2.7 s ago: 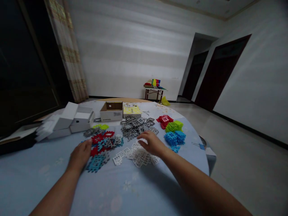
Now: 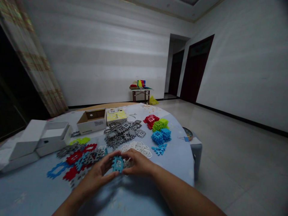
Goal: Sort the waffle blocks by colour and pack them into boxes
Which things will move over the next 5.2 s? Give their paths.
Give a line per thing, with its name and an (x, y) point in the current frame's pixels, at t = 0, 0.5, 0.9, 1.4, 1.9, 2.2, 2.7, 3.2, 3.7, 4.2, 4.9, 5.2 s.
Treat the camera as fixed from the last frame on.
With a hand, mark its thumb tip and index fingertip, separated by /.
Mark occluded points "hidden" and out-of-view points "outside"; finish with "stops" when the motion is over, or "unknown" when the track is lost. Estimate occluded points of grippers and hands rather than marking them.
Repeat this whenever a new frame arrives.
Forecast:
teal square waffle block: (118, 164) (161, 143) (169, 146) (169, 146) (169, 146) (169, 146) (169, 146) (169, 146) (169, 146) hidden hidden hidden
teal waffle block: (99, 155) (99, 155) (99, 155) (99, 155) (101, 157) (97, 160) (105, 157) (105, 157) (105, 163) (165, 144) (170, 145) (170, 145)
left hand: (119, 170)/(120, 152) (110, 162)/(109, 149) (107, 160)/(106, 149) (66, 159)/(66, 155) (71, 164)/(73, 164) (68, 164)/(73, 165) stops
right hand: (122, 175)/(119, 157) (165, 148)/(160, 139) (176, 145)/(170, 137) (152, 145)/(148, 143) (107, 162)/(102, 157) (95, 170)/(93, 159) (106, 160)/(101, 155) (105, 164)/(101, 156) (112, 160)/(106, 159) (166, 142)/(162, 139) (146, 147)/(139, 145) (100, 184)/(95, 177)

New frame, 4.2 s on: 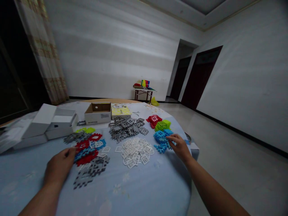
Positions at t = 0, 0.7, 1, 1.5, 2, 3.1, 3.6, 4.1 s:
grey waffle block: (100, 163) (100, 163) (97, 168) (103, 160) (115, 133) hidden hidden hidden
left hand: (76, 148)/(77, 150) (76, 149)/(79, 150) (76, 149)/(79, 150) (76, 148)/(79, 150) (76, 149)/(79, 151) (84, 145)/(84, 146) (108, 151)/(102, 155) (110, 150)/(105, 150)
right hand: (169, 141)/(165, 138) (151, 143)/(144, 140) (106, 170)/(101, 164) (109, 154)/(107, 154) (116, 138)/(115, 134) (138, 141)/(134, 137) (141, 140)/(137, 139) (141, 140)/(137, 138)

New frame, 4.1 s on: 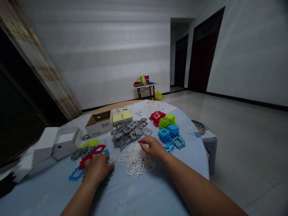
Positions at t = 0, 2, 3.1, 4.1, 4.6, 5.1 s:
blue waffle block: (105, 154) (118, 155) (161, 127) hidden hidden hidden
white lattice piece: (99, 158) (99, 158) (99, 158) (99, 158) (109, 176) hidden
left hand: (112, 161)/(109, 161) (120, 150)/(119, 149) (119, 152)/(118, 150) (99, 166)/(98, 165) (102, 178)/(104, 176) (123, 159)/(124, 148)
right hand: (141, 145)/(137, 144) (135, 152)/(132, 148) (163, 128)/(161, 125) (133, 150)/(130, 150) (136, 155)/(133, 155) (141, 147)/(138, 147)

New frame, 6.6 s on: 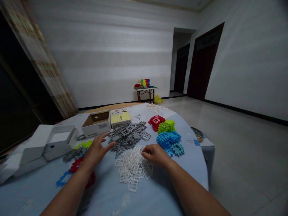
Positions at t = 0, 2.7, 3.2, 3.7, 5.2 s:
red ring waffle block: (90, 157) (90, 157) (90, 157) (90, 157) (155, 117)
lime green waffle block: (84, 145) (84, 145) (91, 150) (94, 155) (94, 155)
bunch of grey waffle blocks: (74, 154) (81, 167) (86, 169) stops
left hand: (115, 142)/(109, 134) (93, 156)/(94, 154) (91, 144)/(92, 142) (91, 152)/(91, 157) unknown

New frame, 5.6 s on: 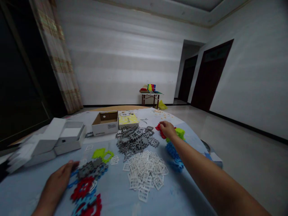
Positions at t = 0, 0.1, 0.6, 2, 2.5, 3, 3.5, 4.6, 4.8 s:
red square waffle block: (83, 188) (83, 188) (86, 188) (164, 128) hidden hidden hidden hidden hidden
white lattice piece: (114, 160) (114, 160) (114, 160) (114, 160) (114, 160) (114, 160) (114, 160) (114, 167) (113, 173)
right hand: (162, 126)/(159, 124) (152, 131)/(149, 129) (98, 185)/(90, 184) (169, 125)/(167, 123) (123, 167)/(119, 165) (94, 193)/(88, 193) (128, 164)/(121, 155) (112, 174)/(111, 166) (114, 171)/(113, 161)

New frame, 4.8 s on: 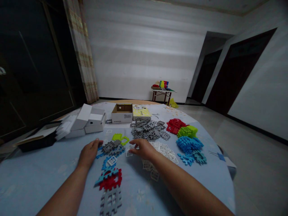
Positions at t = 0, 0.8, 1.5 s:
right hand: (130, 151)/(129, 143) (132, 158)/(128, 150) (152, 147)/(147, 139)

